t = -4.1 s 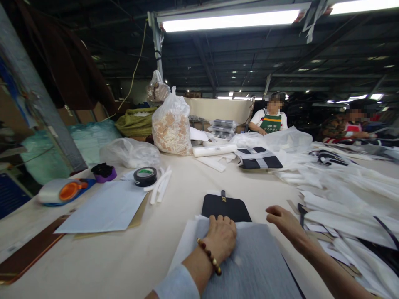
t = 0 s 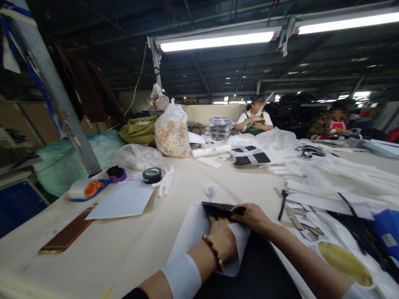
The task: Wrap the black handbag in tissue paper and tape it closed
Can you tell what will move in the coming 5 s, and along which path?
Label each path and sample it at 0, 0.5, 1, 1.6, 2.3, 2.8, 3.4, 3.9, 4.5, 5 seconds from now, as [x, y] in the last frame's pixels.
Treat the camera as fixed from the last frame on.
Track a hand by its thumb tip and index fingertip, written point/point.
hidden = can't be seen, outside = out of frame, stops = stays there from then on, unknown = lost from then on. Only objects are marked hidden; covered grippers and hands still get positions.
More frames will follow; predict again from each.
black handbag: [240, 262] [234, 268] [235, 269] [236, 272] [236, 269] [236, 267] [238, 268] [236, 267] [233, 263] [233, 263]
small translucent tissue sheet: hidden [218, 248] [217, 251] [218, 253] [219, 253] [222, 256] [222, 255] [219, 253] [223, 265] [214, 255]
right hand: [233, 217]/[230, 216] [232, 221]/[229, 218] [228, 221]/[236, 230] [228, 224]/[240, 231] [228, 234]/[232, 242] [230, 227]/[233, 238] [230, 239]/[233, 245] [231, 248]/[228, 238] [231, 256]/[228, 234] [230, 256]/[229, 235]

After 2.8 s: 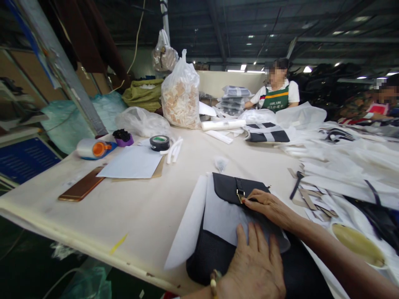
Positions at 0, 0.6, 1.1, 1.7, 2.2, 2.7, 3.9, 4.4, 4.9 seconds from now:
black handbag: [246, 234] [247, 234] [245, 234] [242, 230] [242, 230] [241, 226] hidden hidden [243, 218]
small translucent tissue sheet: [232, 223] [231, 222] [228, 220] [233, 231] [226, 222] stops
large white tissue sheet: [188, 224] [188, 224] [188, 224] [188, 224] [188, 224] [193, 222] [202, 211] [195, 216] [197, 216]
left hand: [281, 272]/[272, 236] [277, 269]/[272, 241] [270, 267]/[266, 243] [239, 211]/[245, 199] [196, 183]/[198, 181] [201, 196]/[200, 207] [205, 196]/[207, 206] [197, 225]/[196, 241] [198, 219]/[200, 206]
right hand: [244, 199]/[245, 209] [242, 209]/[243, 215] [241, 218]/[239, 209] [241, 224]/[239, 205] [240, 224]/[240, 206] [244, 225]/[240, 209] unknown

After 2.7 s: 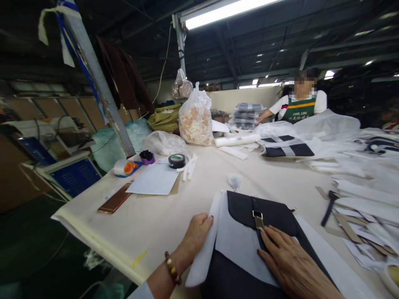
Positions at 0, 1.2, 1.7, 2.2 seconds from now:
black handbag: [259, 253] hidden hidden [259, 244]
large white tissue sheet: [206, 243] [217, 232] [211, 237] [212, 238]
left hand: [214, 215]/[214, 227] [218, 216]/[220, 226] [210, 246]/[209, 263] [211, 240]/[213, 226]

